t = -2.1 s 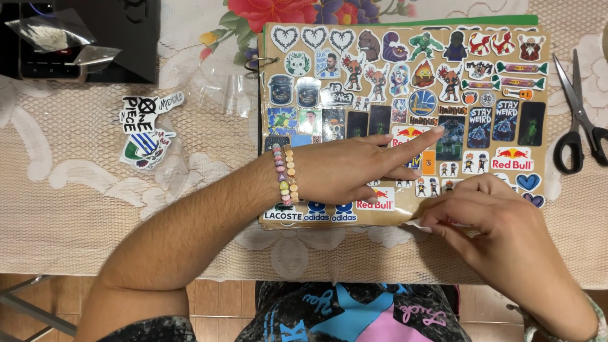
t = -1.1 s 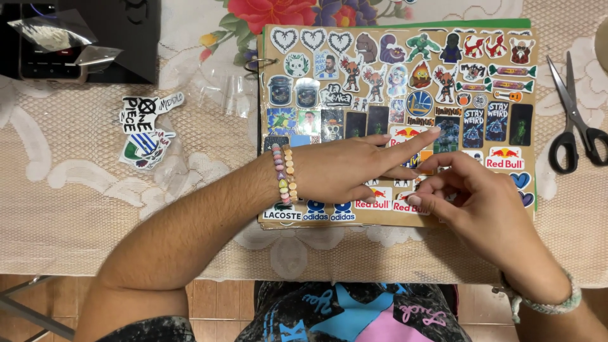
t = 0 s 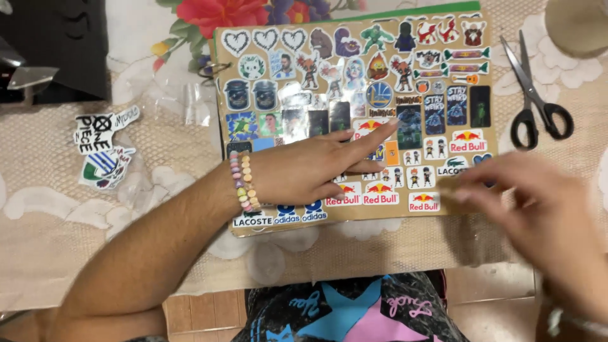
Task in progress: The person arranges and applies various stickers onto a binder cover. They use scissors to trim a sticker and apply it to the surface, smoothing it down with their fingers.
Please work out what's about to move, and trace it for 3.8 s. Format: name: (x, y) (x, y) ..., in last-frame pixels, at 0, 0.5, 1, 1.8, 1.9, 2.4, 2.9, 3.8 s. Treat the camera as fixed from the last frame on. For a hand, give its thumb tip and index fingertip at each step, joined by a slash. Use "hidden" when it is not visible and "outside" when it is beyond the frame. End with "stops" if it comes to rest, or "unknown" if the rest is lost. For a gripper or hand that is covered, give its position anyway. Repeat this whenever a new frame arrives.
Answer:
small Red Bull sticker: (424, 202) (421, 201) (421, 203) (420, 203) (421, 205) (434, 213) (412, 201) (423, 200)
left hand: (341, 191)/(394, 125) (342, 191)/(392, 125) (341, 193)/(392, 125) (341, 194)/(392, 126) (342, 194)/(393, 126) (342, 193)/(393, 124) (340, 195)/(391, 125) (355, 195)/(391, 133)
right hand: (459, 189)/(463, 176) (427, 207)/(437, 199) (427, 201)/(435, 206) (424, 204)/(430, 202) (427, 205)/(432, 205) (451, 219)/(447, 213) (427, 201)/(431, 165) (503, 132)/(542, 111)

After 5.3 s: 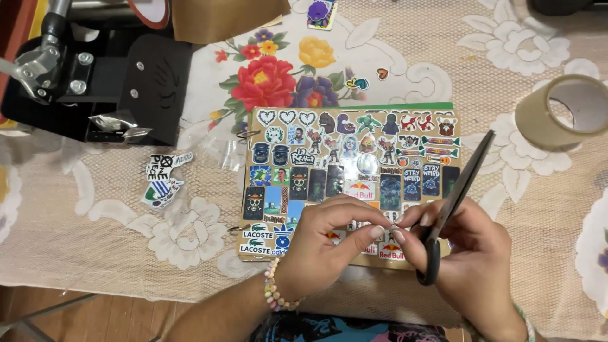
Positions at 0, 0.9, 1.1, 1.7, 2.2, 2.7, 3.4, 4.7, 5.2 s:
black-handled scissors: (448, 209) (435, 198) (433, 200) (392, 252) (391, 252) (391, 250) (394, 237) (515, 186) (511, 184)
small rolled piece of clear tape: (391, 228) (383, 216) (383, 216) (378, 212) (378, 215) (379, 216) (374, 209) (277, 163) (270, 166)
left hand: (382, 229)/(390, 224) (375, 222)/(377, 214) (371, 219)/(376, 211) (371, 217)/(375, 214) (373, 218)/(375, 217) (375, 220)/(379, 219) (366, 215)/(377, 209) (271, 167)/(241, 131) (268, 172)/(242, 137)
right hand: (396, 238)/(424, 229) (391, 222)/(414, 208) (390, 223)/(413, 210) (356, 280)/(378, 255) (358, 274)/(373, 250) (357, 271)/(374, 247) (364, 253)/(379, 244) (529, 213)/(537, 179) (383, 76)/(380, 71)

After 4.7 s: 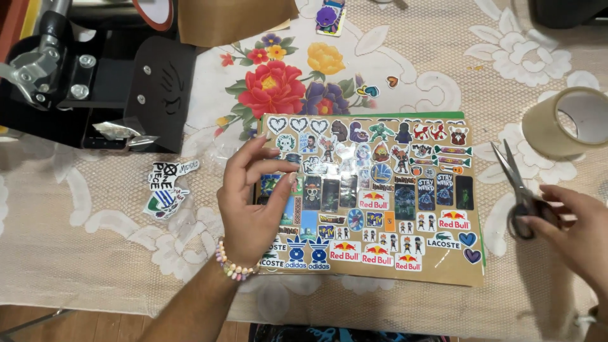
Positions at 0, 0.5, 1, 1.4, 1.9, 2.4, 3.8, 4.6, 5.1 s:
orange heart sticker: (392, 82) (386, 79) (422, 99) (369, 251) (391, 286) (392, 265) (453, 260) (430, 247) (430, 247)
small rolled piece of clear tape: (297, 172) (290, 175) (297, 186) hidden hidden hidden hidden hidden hidden
left hand: (291, 176)/(262, 139) (287, 181)/(261, 145) (295, 193)/(266, 163) (309, 316)/(308, 313) outside (365, 322)/(372, 317) (436, 257)/(464, 203) (412, 265)/(431, 195) (405, 259)/(441, 213)
right hand: (534, 218)/(541, 185) (393, 83)/(389, 78) (390, 103)/(396, 103) (415, 246)/(402, 245) (426, 276)/(408, 267) (420, 266)/(406, 259) (456, 265)/(452, 263) (439, 249)/(434, 250) (435, 245)/(439, 257)

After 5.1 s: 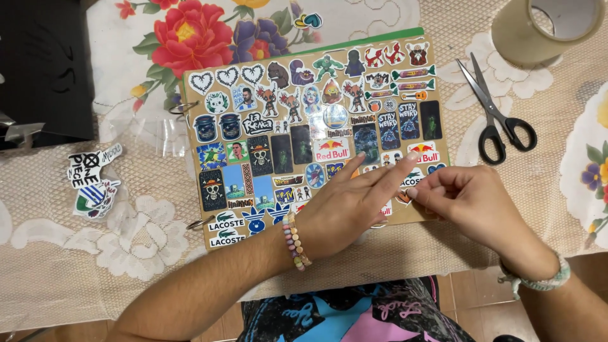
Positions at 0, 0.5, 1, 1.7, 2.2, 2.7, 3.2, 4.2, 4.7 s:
teal heart sticker: (313, 21) (313, 21) (313, 21) hidden hidden (326, 52) (373, 241) (369, 250) (366, 240)
left hand: (380, 213)/(410, 158) (385, 216)/(408, 158) (386, 216)/(393, 180) (311, 36)/(306, 32) (312, 26)/(301, 26) (323, 47)/(327, 55) (369, 230)/(368, 246) (368, 238)/(373, 247) (363, 232)/(364, 238)
right hand: (410, 193)/(416, 204) (405, 193)/(426, 188) (424, 194)/(407, 182) (431, 96)/(433, 92) (422, 107)/(421, 100) (410, 146)/(421, 122) (398, 238)/(396, 246) (393, 232)/(382, 248) (389, 227)/(378, 239)

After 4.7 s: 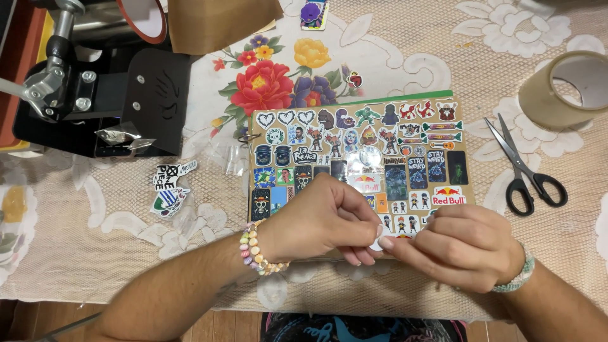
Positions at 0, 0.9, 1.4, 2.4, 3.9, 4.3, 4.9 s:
teal heart sticker: (380, 239) (416, 221) (458, 226) (447, 224) (439, 227) stops
strip of clear tape: (141, 143) (141, 143) (141, 143) (141, 143) (117, 130) (117, 129) (234, 196)
left hand: (379, 236)/(379, 243) (407, 221)/(411, 219) (412, 223)/(426, 224) (418, 272)/(428, 223) (136, 148)/(141, 144) (133, 146)/(140, 146) (244, 194)/(240, 192)
right hand: (401, 234)/(391, 241) (433, 226)/(441, 218) (473, 227)/(467, 228) (453, 225)/(461, 233) unknown

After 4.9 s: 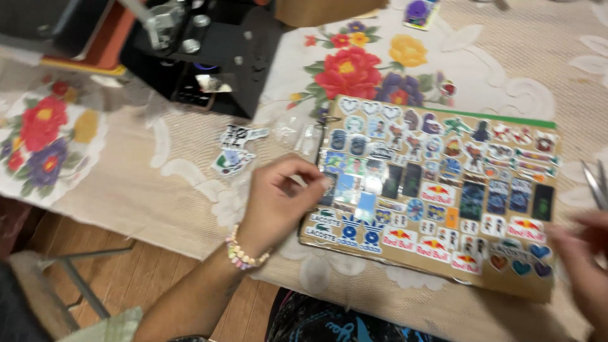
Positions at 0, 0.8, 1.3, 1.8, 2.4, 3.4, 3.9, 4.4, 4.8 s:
strip of clear tape: (328, 182) (452, 213) (455, 211) (462, 212) (462, 221) (452, 213) (447, 217) (451, 223) (452, 220)
left hand: (329, 182)/(326, 180) (434, 209)/(426, 210) (434, 211)/(428, 208) (435, 217)/(441, 193) (426, 218)/(432, 217) (426, 217)/(414, 196) (421, 215)/(411, 200) (442, 247)/(448, 195) (437, 233)/(440, 216)
right hand: (554, 231)/(576, 219) (457, 220)/(474, 209) (466, 215)/(467, 214) (468, 217)/(469, 220) (469, 229)/(470, 228) (481, 226)/(478, 217) (479, 239)/(475, 226) (468, 230)/(469, 220) (457, 229)/(465, 223)

